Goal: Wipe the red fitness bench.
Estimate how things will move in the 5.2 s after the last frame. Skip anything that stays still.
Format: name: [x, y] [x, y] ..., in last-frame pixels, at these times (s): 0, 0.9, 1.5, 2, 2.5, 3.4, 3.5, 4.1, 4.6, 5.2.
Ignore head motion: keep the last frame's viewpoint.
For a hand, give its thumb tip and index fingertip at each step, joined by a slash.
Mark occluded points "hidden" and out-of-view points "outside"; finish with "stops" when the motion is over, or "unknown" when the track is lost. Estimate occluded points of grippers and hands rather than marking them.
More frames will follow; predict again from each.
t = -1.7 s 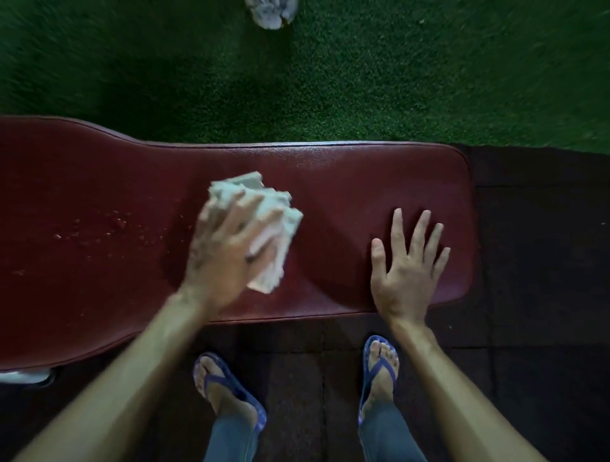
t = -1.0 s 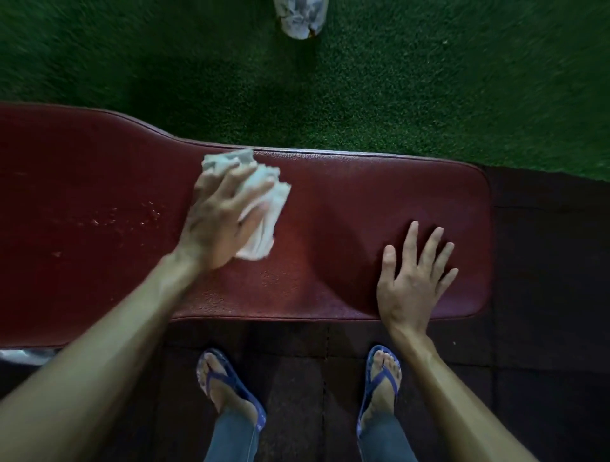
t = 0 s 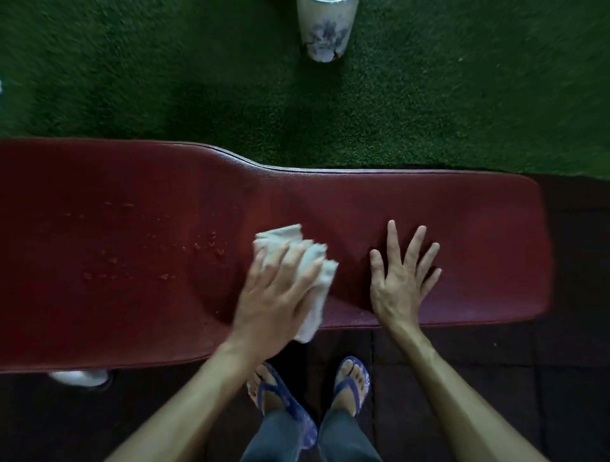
folded white cleaning cloth: [297, 276] [153, 195] [70, 207] [92, 226] [115, 246] [122, 306] [106, 283] [203, 309] [304, 224] [371, 206]
left hand: [310, 286]/[314, 257] [166, 191]/[168, 172] [85, 212]/[91, 182] unknown
right hand: [374, 251]/[392, 222] [297, 255]/[325, 225] [211, 252]/[240, 219] unknown

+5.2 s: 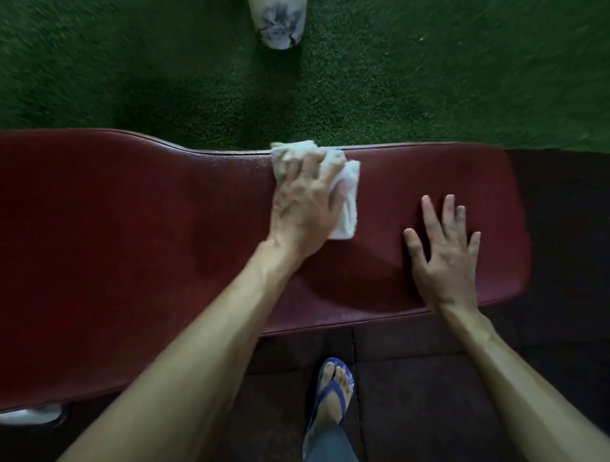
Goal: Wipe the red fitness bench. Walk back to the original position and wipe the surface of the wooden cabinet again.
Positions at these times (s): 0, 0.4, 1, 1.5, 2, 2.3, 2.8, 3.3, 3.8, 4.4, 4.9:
folded white cleaning cloth: [320, 188] [304, 214] [425, 255] [500, 246] [447, 240] [485, 169] [431, 233] [449, 260] outside hidden hidden
left hand: [337, 181]/[334, 160] [318, 214]/[322, 191] [381, 214]/[375, 182] [350, 210]/[340, 172] [350, 210]/[338, 172] [351, 210]/[339, 172] [344, 214]/[335, 176] [349, 247]/[344, 219] outside outside outside
right hand: [409, 232]/[423, 199] [454, 245]/[465, 210] [491, 232]/[493, 210] [477, 248]/[510, 234] [432, 255]/[455, 228] [461, 166]/[487, 163] [386, 242]/[419, 203] [434, 258]/[448, 240] outside unknown

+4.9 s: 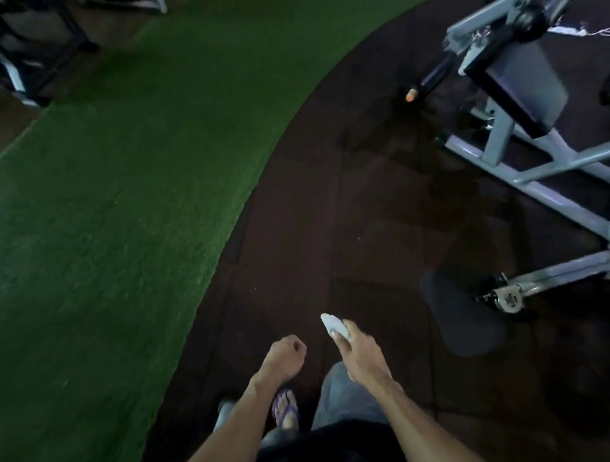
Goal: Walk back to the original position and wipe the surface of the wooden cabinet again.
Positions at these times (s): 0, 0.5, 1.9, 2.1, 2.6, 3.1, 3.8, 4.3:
folded white cleaning cloth: [336, 329] [347, 140] outside outside outside outside outside outside
left hand: [299, 348]/[305, 355] [320, 143]/[323, 152] outside outside outside outside outside outside
right hand: [334, 330]/[337, 329] [346, 135]/[350, 146] outside outside outside outside outside outside

